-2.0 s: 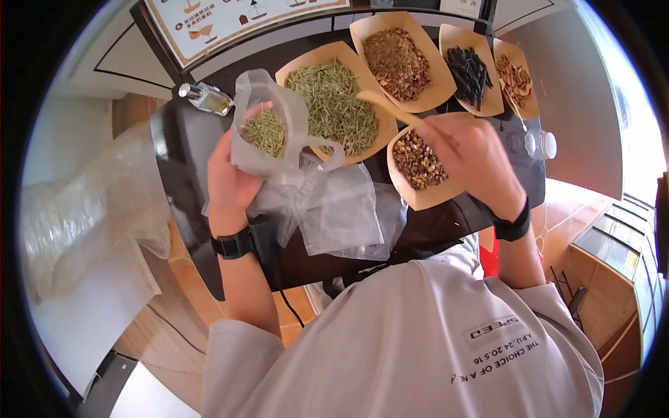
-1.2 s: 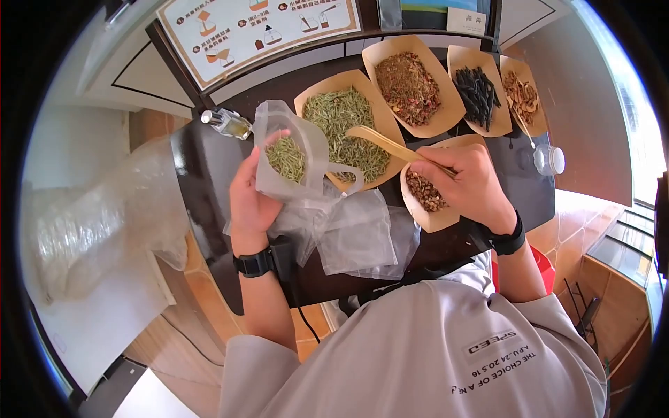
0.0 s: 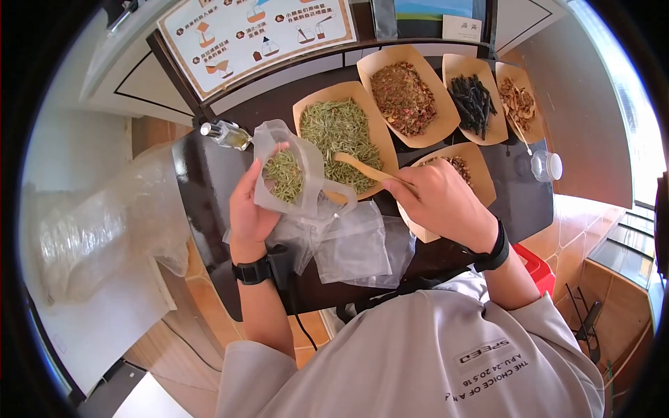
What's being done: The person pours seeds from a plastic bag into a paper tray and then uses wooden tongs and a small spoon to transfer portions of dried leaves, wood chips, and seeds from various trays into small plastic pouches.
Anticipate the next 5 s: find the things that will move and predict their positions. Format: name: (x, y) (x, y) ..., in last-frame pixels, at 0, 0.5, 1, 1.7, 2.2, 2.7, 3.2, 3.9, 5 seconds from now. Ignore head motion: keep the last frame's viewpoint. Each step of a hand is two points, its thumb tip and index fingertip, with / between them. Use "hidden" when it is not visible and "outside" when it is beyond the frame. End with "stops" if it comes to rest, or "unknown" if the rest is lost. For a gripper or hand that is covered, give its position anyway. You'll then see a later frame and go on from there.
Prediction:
wooden tongs: (374, 173) (404, 154) (379, 148) (388, 142) (371, 161) (372, 161) (408, 157) (376, 161) (416, 173)
right hand: (392, 185)/(407, 193) (428, 173)/(429, 169) (407, 172)/(418, 173) (409, 150)/(421, 156) (389, 174)/(404, 176) (403, 180)/(414, 180) (429, 169)/(438, 174) (396, 170)/(397, 164) (440, 186)/(451, 198)

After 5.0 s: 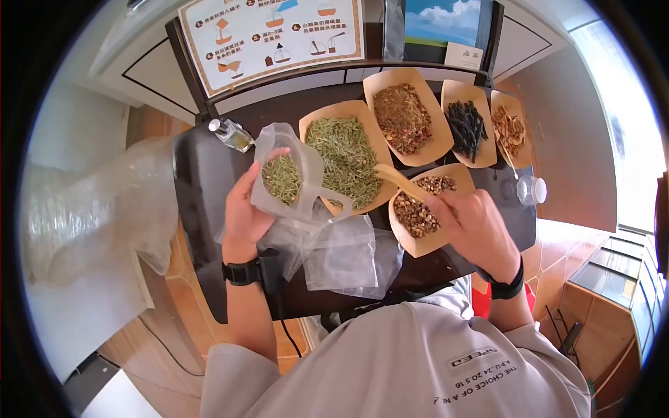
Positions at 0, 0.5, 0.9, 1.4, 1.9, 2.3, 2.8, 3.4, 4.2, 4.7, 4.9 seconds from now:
wooden tongs: (411, 189) (364, 188) (379, 181) (351, 191) (377, 179) (392, 172) (373, 189) (365, 187) (372, 191) (402, 176) (381, 191)
right hand: (433, 202)/(441, 214) (384, 196)/(399, 208) (396, 195)/(405, 201) (379, 210)/(396, 210) (394, 193)/(410, 198) (410, 183)/(419, 192) (391, 203)/(401, 205) (394, 210)/(403, 206) (390, 202)/(403, 211) (423, 193)/(423, 188) (413, 207)/(421, 210)

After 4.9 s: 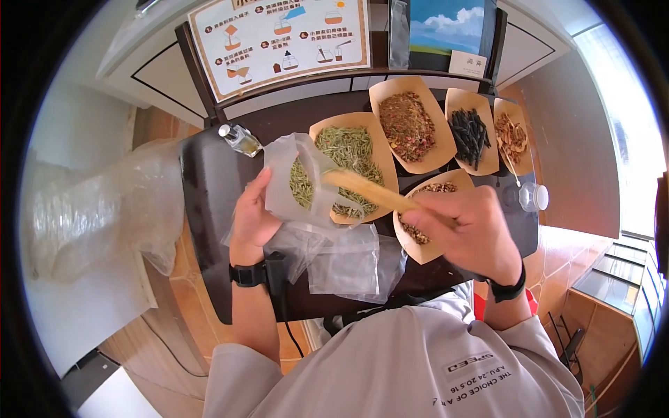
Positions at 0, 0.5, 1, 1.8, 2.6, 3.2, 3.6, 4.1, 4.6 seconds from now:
wooden tongs: (385, 198) (416, 199) (374, 205) (379, 194) (393, 206) (396, 197) (422, 190) (396, 181) (394, 169)
paper tray of green dried leaves: (351, 167) (351, 167) (351, 167) (351, 167) (351, 157) (347, 153) (354, 170) stops
right hand: (415, 213)/(423, 216) (438, 211)/(443, 215) (392, 217)/(405, 220) (403, 215)/(416, 219) (411, 221)/(426, 220) (414, 208)/(423, 205) (445, 205)/(448, 195) (410, 194)/(417, 182) (407, 183)/(418, 180)

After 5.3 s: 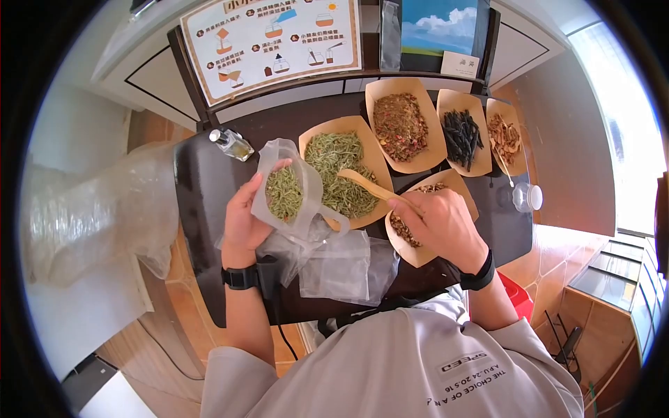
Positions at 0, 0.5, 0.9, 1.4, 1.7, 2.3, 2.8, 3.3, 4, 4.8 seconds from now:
wooden tongs: (377, 190) (366, 199) (383, 192) (347, 202) (398, 199) (373, 198) (357, 197) (375, 173) (370, 197) (396, 183)
right hand: (396, 205)/(407, 207) (379, 211)/(398, 218) (399, 212)/(411, 215) (372, 224)/(393, 225) (414, 210)/(429, 221) (386, 213)/(403, 220) (383, 217)/(401, 221) (389, 190)/(408, 196) (392, 209)/(401, 215) (415, 202)/(420, 204)

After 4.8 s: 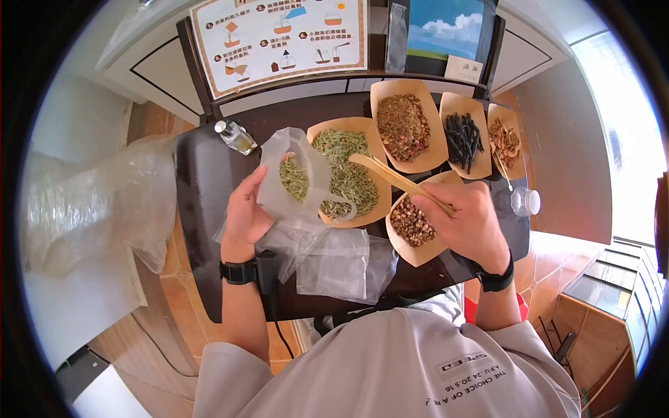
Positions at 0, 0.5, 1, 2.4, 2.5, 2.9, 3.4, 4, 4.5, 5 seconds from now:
wooden tongs: (399, 181) (374, 160) (389, 150) (388, 183) (397, 178) (364, 184) (376, 204) (372, 196) (346, 204) (388, 184)
right hand: (417, 200)/(422, 202) (393, 178)/(403, 181) (405, 166)/(417, 173) (408, 198)/(414, 203) (416, 195)/(421, 200) (389, 207)/(398, 206) (401, 216)/(406, 220) (393, 218)/(406, 217) (383, 227)/(389, 216) (407, 200)/(418, 209)

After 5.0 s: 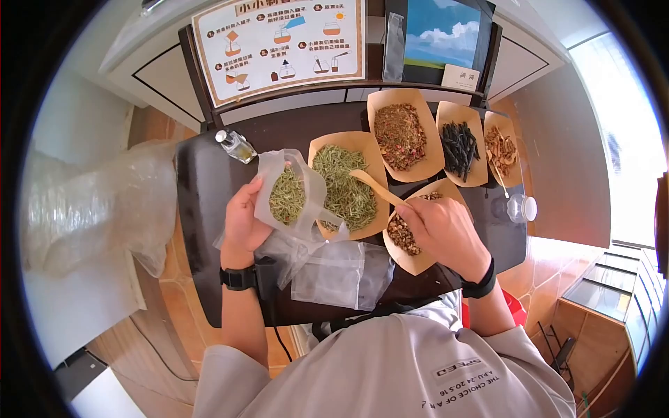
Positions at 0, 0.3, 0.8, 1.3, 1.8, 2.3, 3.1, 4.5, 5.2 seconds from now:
wooden tongs: (385, 193) (361, 196) (393, 196) (403, 196) (366, 206) (394, 195) (380, 192) (400, 201) (366, 212)
right hand: (403, 209)/(414, 218) (375, 211)/(391, 218) (412, 216)/(422, 223) (424, 214)/(431, 220) (381, 220)/(399, 230) (412, 212)/(420, 217) (395, 206)/(413, 218) (418, 219)/(427, 227) (383, 233)/(395, 234)

